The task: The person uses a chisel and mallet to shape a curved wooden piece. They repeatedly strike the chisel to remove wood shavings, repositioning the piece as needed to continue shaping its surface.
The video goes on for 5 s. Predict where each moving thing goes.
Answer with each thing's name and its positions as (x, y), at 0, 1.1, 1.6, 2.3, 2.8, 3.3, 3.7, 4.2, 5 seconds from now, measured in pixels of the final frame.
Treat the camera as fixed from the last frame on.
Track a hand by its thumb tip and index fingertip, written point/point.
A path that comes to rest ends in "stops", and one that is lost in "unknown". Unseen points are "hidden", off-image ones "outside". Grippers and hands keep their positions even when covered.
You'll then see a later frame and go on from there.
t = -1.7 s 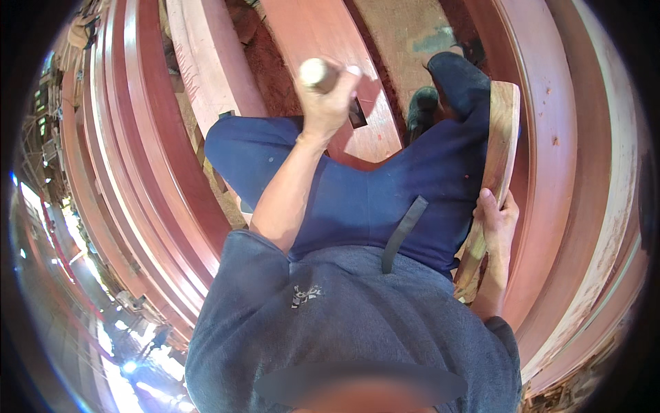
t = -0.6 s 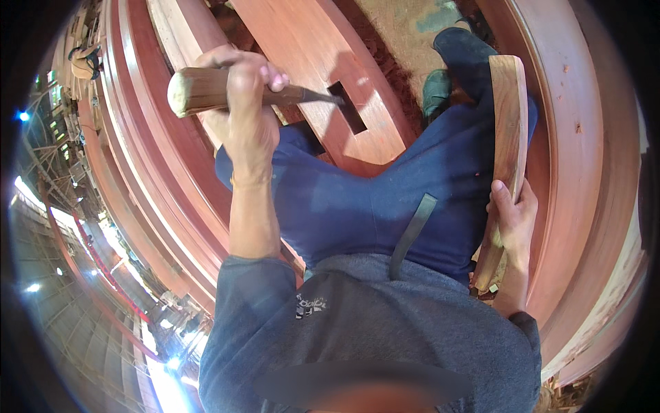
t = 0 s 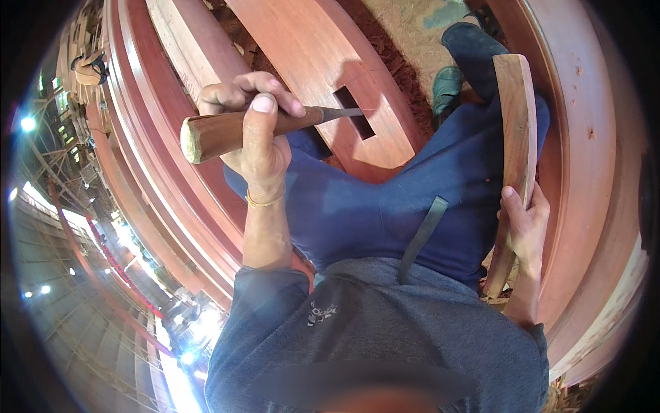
wooden mallet club: (518, 170) (484, 93) (471, 159) (550, 186) (566, 183) (583, 126) (585, 102) (583, 133) (554, 156)
narrow chisel with brown wooden handle: (284, 121) (355, 119) (374, 215) (503, 235) (507, 224) (550, 109) (549, 93) (544, 113) (522, 142)
left hand: (262, 92)/(239, 91) (380, 105)/(368, 112) (427, 245)/(400, 236) (390, 348)/(411, 341) outside (148, 281)/(99, 184) (144, 331)/(198, 116) unknown
right hand: (506, 188)/(509, 182) (475, 201)/(508, 126) (480, 205)/(457, 171) (555, 217)/(524, 174) (553, 229)/(535, 174) (602, 153)/(572, 111) (597, 145)/(563, 99) (580, 177)/(553, 121) (574, 162)/(548, 120)

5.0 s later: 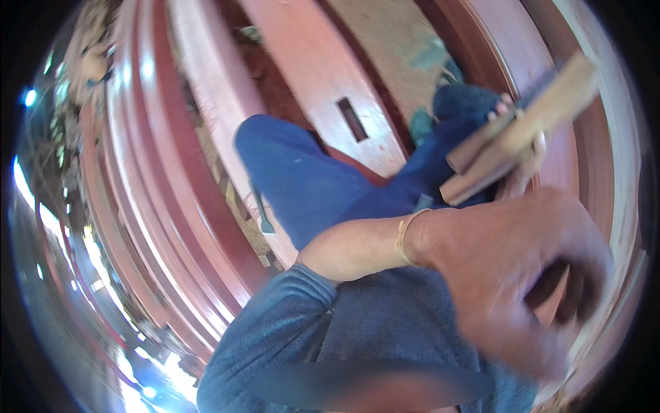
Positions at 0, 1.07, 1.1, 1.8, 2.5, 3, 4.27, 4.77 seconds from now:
wooden mallet club: (524, 134) (518, 150) (518, 149) (536, 280) (542, 252) (522, 50) hidden hidden
narrow chisel with brown wooden handle: (495, 129) (493, 145) (493, 144) (507, 284) (507, 264) (494, 70) hidden hidden
wide chisel with black handle: (259, 206) hidden hidden (267, 167) (279, 163) (426, 115) hidden hidden
left hand: (551, 335)/(570, 308) (257, 175)/(254, 178) (265, 180)/(261, 182) (266, 167)/(254, 173) (273, 167)/(266, 168) (452, 77)/(448, 38) unknown
right hand: (542, 135)/(514, 106) (537, 146)/(512, 126) (537, 146)/(512, 127) (533, 301)/(523, 272) (542, 273)/(518, 243) (563, 91)/(507, 80) unknown

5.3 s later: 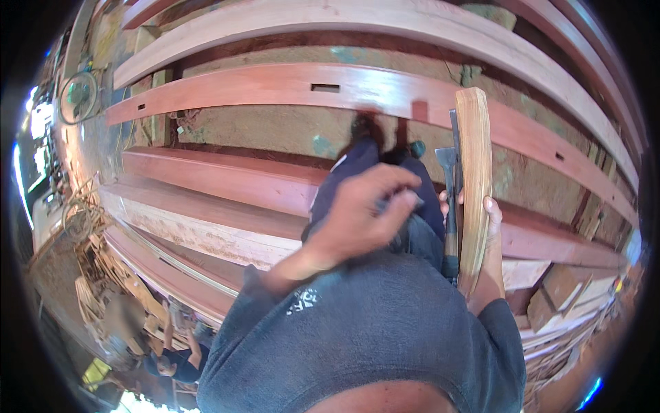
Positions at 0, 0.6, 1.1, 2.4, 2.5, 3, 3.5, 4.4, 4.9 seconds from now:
wooden mallet club: (475, 191) (399, 142) (418, 115) (345, 82) (333, 72) (287, 24) (317, 63) (370, 23) (375, 27)
narrow chisel with brown wooden handle: (455, 196) (374, 151) (403, 131) (342, 102) (333, 92) (291, 32) (292, 87) (362, 219) (374, 221)
wide chisel with black handle: (451, 217) (391, 184) (417, 163) (317, 214) (318, 213) (314, 215) stops
left hand: (402, 198)/(413, 184) (419, 217)/(437, 203) (442, 190)/(444, 178) (305, 199)/(298, 210) (305, 201)/(298, 213) (309, 207)/(299, 217) (313, 124)/(271, 136) (363, 219)/(356, 232) (376, 222)/(370, 231)
right hand: (491, 196)/(461, 199) (418, 134)/(394, 162) (425, 98)/(411, 129) (343, 69)/(346, 97) (331, 52)/(333, 85) outside/(250, 35) (256, 66)/(262, 83) (372, 29)/(376, 30) (385, 36)/(390, 39)

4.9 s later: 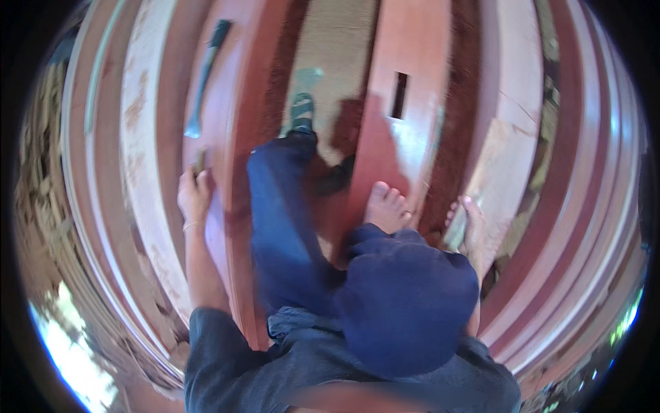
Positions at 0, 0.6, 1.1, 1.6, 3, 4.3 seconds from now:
wooden mallet club: (480, 186) (477, 172) (468, 189) (493, 196) (527, 187) (517, 93)
narrow chisel with brown wooden handle: (199, 176) (185, 181) (216, 182) stops
wide chisel with black handle: (204, 77) (204, 77) (202, 78) (198, 13) (402, 51) (449, 67)
left hand: (203, 172)/(192, 165) (206, 176)/(187, 172) (212, 58)/(200, 50) outside outside/(368, 3) (470, 69)/(466, 64)
right hand: (467, 197)/(460, 199) (469, 187)/(460, 190) (460, 194)/(456, 195) (497, 173)/(491, 172) (505, 228)/(510, 175) (520, 151)/(530, 128)

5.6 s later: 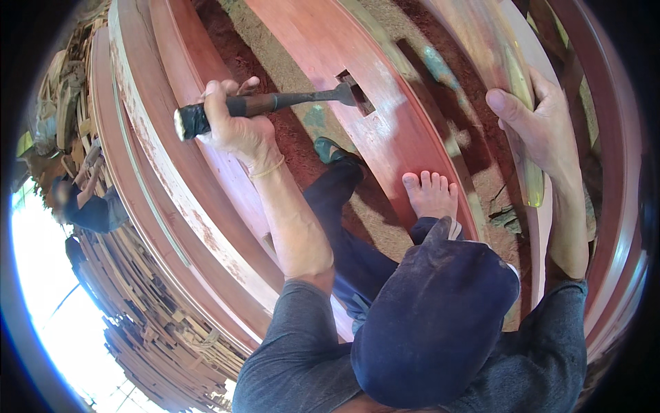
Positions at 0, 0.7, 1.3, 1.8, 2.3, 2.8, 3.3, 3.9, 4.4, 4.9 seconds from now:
wooden mallet club: (503, 72) (438, 33) (320, 52) (315, 55) (334, 90) (318, 38) (447, 53) (473, 75) (493, 78) (401, 10)
wide chisel with black handle: (270, 102) (310, 74) (288, 88) (313, 79) (313, 113) (308, 88) (268, 112) (269, 94) (327, 44) (323, 37)
left hand: (208, 82)/(208, 91) (302, 44)/(302, 54) (297, 54)/(275, 48) (322, 47)/(314, 48) (313, 66)/(298, 64) (317, 65)/(302, 69) (247, 115)/(223, 92) (246, 54)/(239, 60) (343, 9)/(333, 20) outside/(334, 1)
right hand: (489, 97)/(492, 76) (403, 82)/(425, 21) (376, 86)/(403, 49) (384, 93)/(421, 68) (441, 158)/(463, 109) (389, 69)/(419, 42) (427, 77)/(438, 60) (455, 103)/(464, 85) (465, 86)/(472, 46) (424, 36)/(439, 4)

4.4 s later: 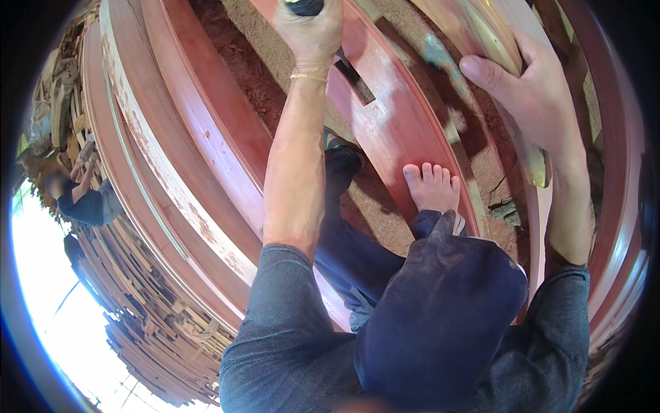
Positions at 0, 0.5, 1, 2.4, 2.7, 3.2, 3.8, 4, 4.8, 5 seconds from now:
wooden mallet club: (485, 41) outside outside (437, 64) (441, 45) outside outside (357, 22) (458, 27) (466, 26)
wide chisel with black handle: (315, 21) (310, 13) (291, 49) (243, 79) (283, 24) (288, 26) (315, 28) (329, 46) (253, 97) (226, 100)
left hand: outside outside (292, 25)/(283, 30) (236, 50)/(233, 55) outside/(288, 9) (311, 1)/outside (337, 11)/(325, 19) (357, 21)/(344, 22) (219, 86)/(213, 91) (187, 97)/(183, 102)
right hand: (454, 47)/(461, 12) outside (374, 4)/outside (436, 92)/(449, 87) (431, 63)/(449, 60) (367, 27)/outside outside (416, 71)/(422, 30) (427, 39)/(448, 2) (447, 54)/(459, 29)

